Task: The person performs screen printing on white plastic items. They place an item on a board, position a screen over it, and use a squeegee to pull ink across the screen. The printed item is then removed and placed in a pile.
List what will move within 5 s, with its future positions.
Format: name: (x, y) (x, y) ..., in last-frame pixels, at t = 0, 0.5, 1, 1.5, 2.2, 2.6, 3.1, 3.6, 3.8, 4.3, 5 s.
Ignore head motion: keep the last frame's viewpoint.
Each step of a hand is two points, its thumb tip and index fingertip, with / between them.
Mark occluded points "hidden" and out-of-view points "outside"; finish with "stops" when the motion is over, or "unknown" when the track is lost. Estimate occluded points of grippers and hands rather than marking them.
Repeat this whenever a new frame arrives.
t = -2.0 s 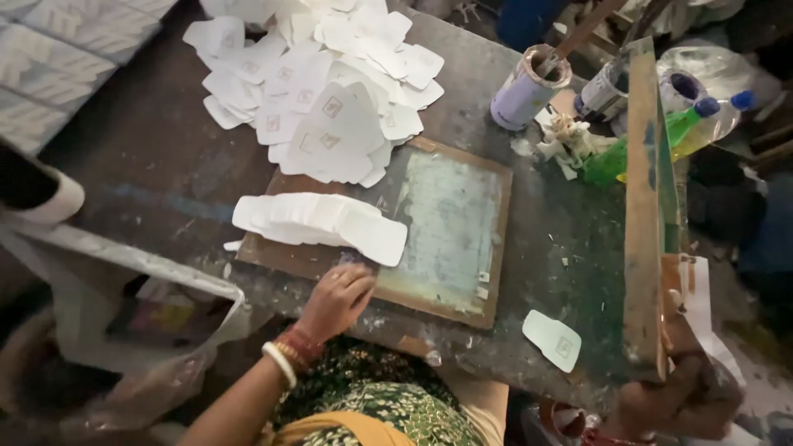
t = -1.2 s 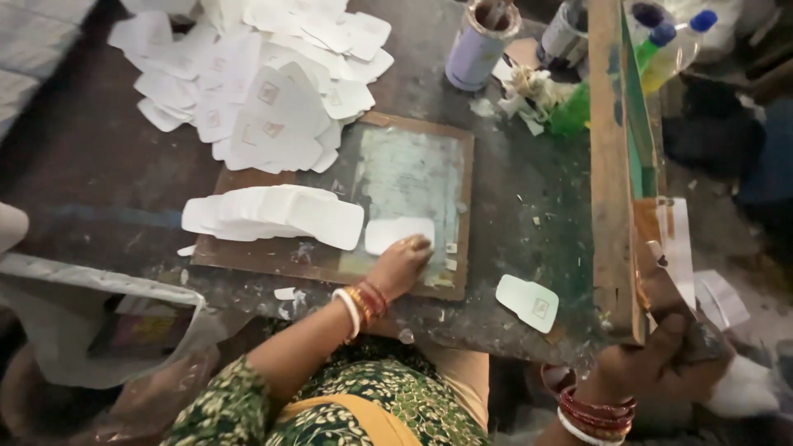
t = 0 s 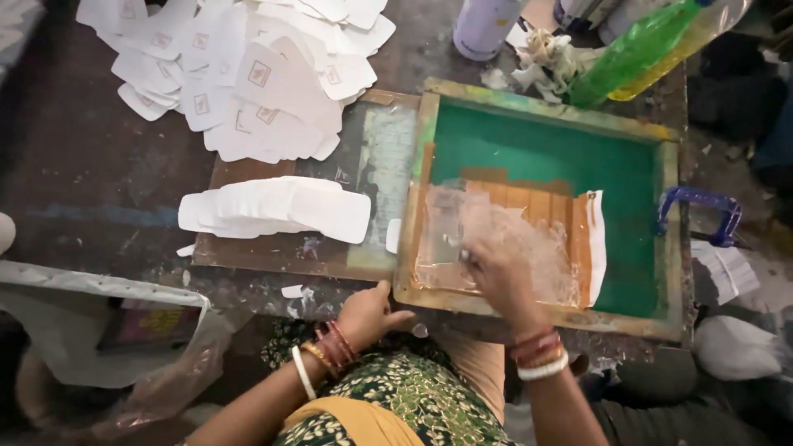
wooden printing screen with green mesh: (543, 211) (543, 207) (601, 160) (629, 168) (631, 175) (606, 172) (538, 211) (545, 207) (586, 177) (620, 173) (608, 193)
small ink squeegee: (471, 235) (445, 276) (625, 311) (669, 306) (674, 303) (628, 293) (450, 218) (472, 298) (585, 308) (666, 302) (601, 322)
white plastic cutout: (393, 235) (393, 235) (437, 246) hidden hidden hidden hidden hidden hidden hidden hidden
white plastic cutout: (337, 213) (337, 213) (337, 213) (333, 220) (411, 235) (376, 248) (376, 248) (376, 248) (420, 255) hidden hidden
white plastic cutout: hidden hidden hidden hidden (331, 219) (331, 219) (331, 219) (331, 219) (331, 219) (331, 219) (414, 225)
left hand: (410, 311)/(386, 298) (408, 311)/(386, 295) (413, 236)/(405, 219) (370, 261)/(367, 232) (439, 268)/(450, 257) (436, 285)/(449, 279) (408, 313)/(384, 300) (420, 329)/(408, 312) (424, 260)/(421, 236) (356, 196)/(338, 173) (411, 247)/(422, 238)
right hand: (466, 258)/(463, 245) (448, 309)/(436, 289) (611, 329)/(629, 321) (660, 359)/(680, 356) (677, 344)/(699, 344) (635, 325)/(650, 318) (449, 230)/(447, 222) (469, 302)/(476, 291) (581, 327)/(596, 317) (671, 343)/(687, 344) (602, 330)/(613, 325)

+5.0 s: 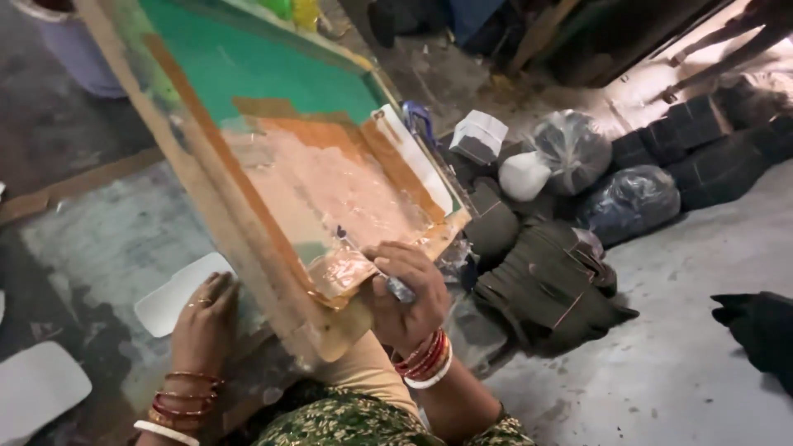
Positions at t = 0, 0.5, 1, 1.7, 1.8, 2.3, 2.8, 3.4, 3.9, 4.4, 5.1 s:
wooden printing screen with green mesh: (291, 155) (347, 148) (267, 188) (270, 197) (246, 186) (268, 144) (278, 129) (269, 153) (281, 143) (267, 196) (271, 204)
small ink squeegee: (374, 266) (425, 221) (251, 300) (264, 317) (302, 295) (376, 249) (392, 227) (373, 235) (386, 222) (251, 315) (254, 331)
white plastic cutout: (183, 295) (205, 308) (53, 407) (53, 407) (53, 407) (49, 219) hidden hidden hidden hidden hidden
white plastic cutout: (37, 390) (37, 390) (37, 390) (37, 390) (37, 390) (37, 390) (46, 372) (199, 295) (216, 291) (167, 332) (167, 332)
left hand: (228, 300)/(232, 282) (277, 307)/(279, 291) (257, 358)/(250, 353) (267, 371)/(244, 373) (254, 363)/(253, 348) (69, 252)/(86, 253) (123, 359)/(116, 356) (248, 307)/(255, 286) (265, 299)/(272, 283) (242, 354)/(242, 351) (253, 375)/(233, 374)
right hand: (378, 273)/(385, 260) (440, 245)/(451, 228) (259, 306)/(255, 296) (279, 322)/(265, 317) (295, 300)/(299, 292) (377, 273)/(388, 253) (403, 266)/(414, 241) (384, 266)/(406, 239) (398, 255)/(419, 228) (260, 307)/(256, 295) (272, 338)/(251, 330)

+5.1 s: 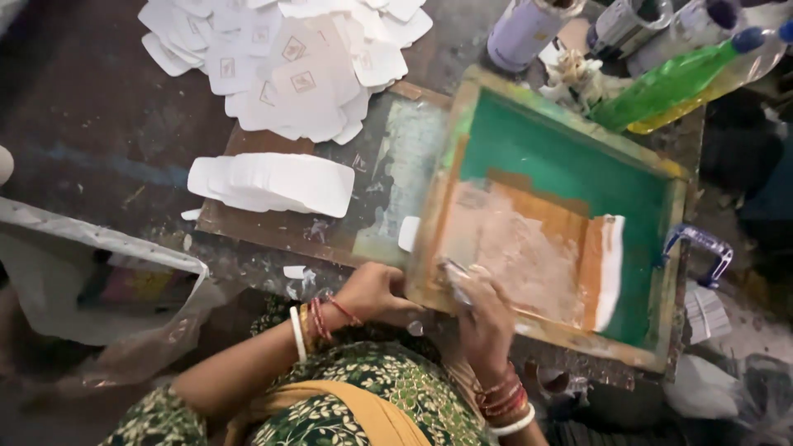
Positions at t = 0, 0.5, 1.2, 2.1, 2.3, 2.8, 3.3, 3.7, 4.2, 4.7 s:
wooden printing screen with green mesh: (550, 218) (655, 177) (659, 188) (661, 183) (616, 200) (546, 224) (583, 208) (663, 180) (662, 184) (661, 191)
small ink squeegee: (456, 282) (676, 319) (681, 324) (681, 310) (561, 300) (458, 209) (505, 295) (694, 333) (698, 326) (693, 324)
white plastic cutout: (409, 233) (450, 245) hidden hidden hidden hidden hidden hidden hidden hidden
white plastic cutout: (318, 186) (318, 186) (330, 192) (441, 237) (443, 246) (443, 246) (443, 246) (438, 239) hidden hidden
white plastic cutout: hidden hidden hidden (313, 182) (313, 182) (313, 182) (313, 182) (313, 182) (307, 183) (409, 214)
left hand: (414, 306)/(398, 291) (430, 229)/(427, 222) (357, 218)/(355, 218) (438, 274)/(450, 267) (449, 319)/(456, 311) (406, 302)/(382, 287) (434, 315)/(408, 299) (421, 211)/(417, 205) (340, 213)/(337, 180) (422, 254)/(439, 239)
right hand: (460, 299)/(458, 281) (660, 360)/(671, 350) (688, 357)/(666, 338) (687, 359)/(686, 351) (565, 302)/(573, 297) (457, 225)/(452, 212) (488, 292)/(495, 280) (697, 355)/(704, 359) (701, 368)/(717, 372) (692, 361)/(700, 368)

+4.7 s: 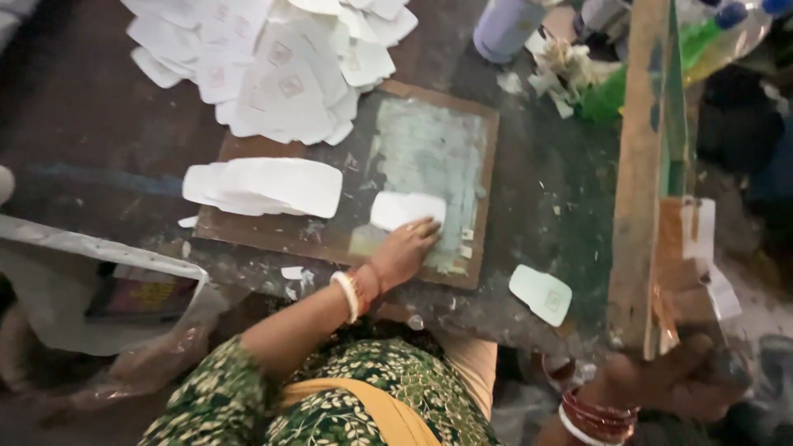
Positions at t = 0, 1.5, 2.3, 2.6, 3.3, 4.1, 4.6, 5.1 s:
wooden printing screen with green mesh: (654, 173) (541, 213) (644, 175) (650, 181) (662, 195) (593, 181) (541, 214) (563, 191)
small ink squeegee: (694, 304) (443, 262) (686, 312) (696, 314) (718, 317) (590, 295) (446, 207) (526, 293)
white plastic cutout: (408, 212) (399, 229) (448, 225) hidden hidden hidden hidden hidden
white plastic cutout: (307, 187) (307, 187) (307, 187) (308, 193) (395, 228) (401, 222) stops
left hand: (423, 252)/(439, 236) (408, 302)/(386, 285) (417, 200)/(416, 196) (334, 225)/(333, 196) (411, 264)/(426, 251) (442, 325)/(450, 313) (407, 302)/(383, 290) (433, 314)/(435, 297)
right hand: (695, 340)/(704, 347) (449, 287)/(438, 267) (683, 343)/(711, 348) unknown

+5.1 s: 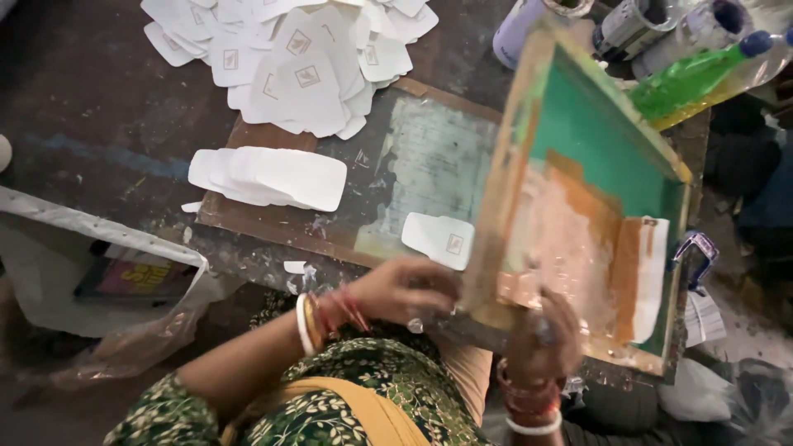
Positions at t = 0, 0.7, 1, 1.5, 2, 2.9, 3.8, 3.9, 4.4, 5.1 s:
wooden printing screen with green mesh: (582, 204) (629, 195) (638, 188) (655, 196) (655, 182) (550, 224) (648, 191) (639, 190) (652, 189) (651, 194)
small ink squeegee: (535, 304) (640, 330) (664, 333) (681, 332) (669, 322) (446, 266) (672, 335) (662, 334) (689, 336) (685, 334)
white plastic cutout: (311, 180) (312, 186) (349, 211) (433, 217) (438, 233) (420, 242) (420, 242) (432, 260) (436, 263) hidden
white plastic cutout: hidden hidden (326, 207) (356, 210) (356, 210) (356, 210) (356, 210) (356, 210) (356, 210) (373, 215)
left hand: (439, 317)/(441, 299) (330, 201)/(326, 175) (369, 232)/(366, 233) (444, 255)/(453, 246) (445, 268)/(456, 262) (407, 303)/(382, 286) (413, 210)/(411, 190) (412, 240)/(415, 226) (423, 246)/(426, 242) (391, 240)/(389, 240)
right hand: (532, 306)/(545, 303) (636, 361)/(653, 358) (660, 366)/(668, 360) (686, 366)/(690, 363) (665, 359)/(674, 347) (452, 291)/(442, 270) (663, 377)/(687, 378) (651, 373)/(675, 377) (683, 367)/(700, 369) (675, 379)/(692, 373)

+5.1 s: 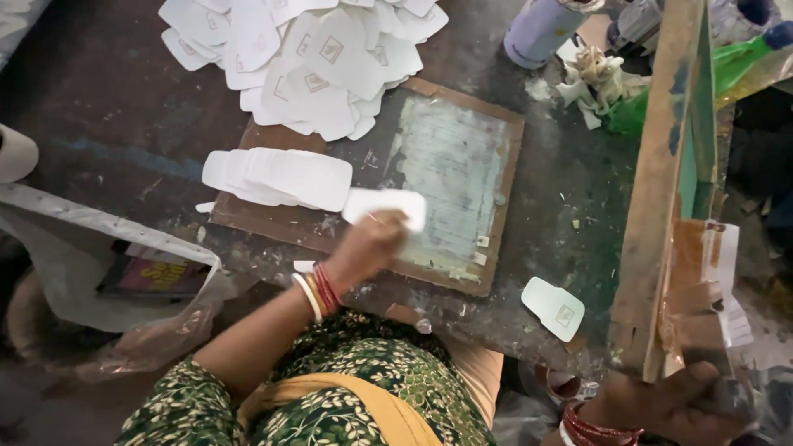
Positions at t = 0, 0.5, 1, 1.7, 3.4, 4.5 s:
wooden printing screen with green mesh: (669, 186) (674, 195) (640, 186) (559, 218) (687, 177) (565, 212)
small ink squeegee: (706, 328) (709, 329) (636, 312) (450, 274) (728, 320) (472, 267)
white plastic cutout: (385, 209) (449, 230) (438, 223) (438, 223) hidden hidden
white plastic cutout: (316, 180) (316, 180) (316, 180) (316, 180) (396, 212) (419, 223)
left hand: (403, 237)/(401, 236) (452, 267)/(468, 254) (465, 311)/(469, 305) (419, 304)/(392, 285) (412, 246)/(420, 236) (429, 298)/(408, 281)
right hand: (696, 374)/(714, 369) (712, 374)/(721, 370) (623, 322)/(634, 318) (456, 290)/(450, 274) (742, 372)/(740, 373) (473, 270)/(475, 264)

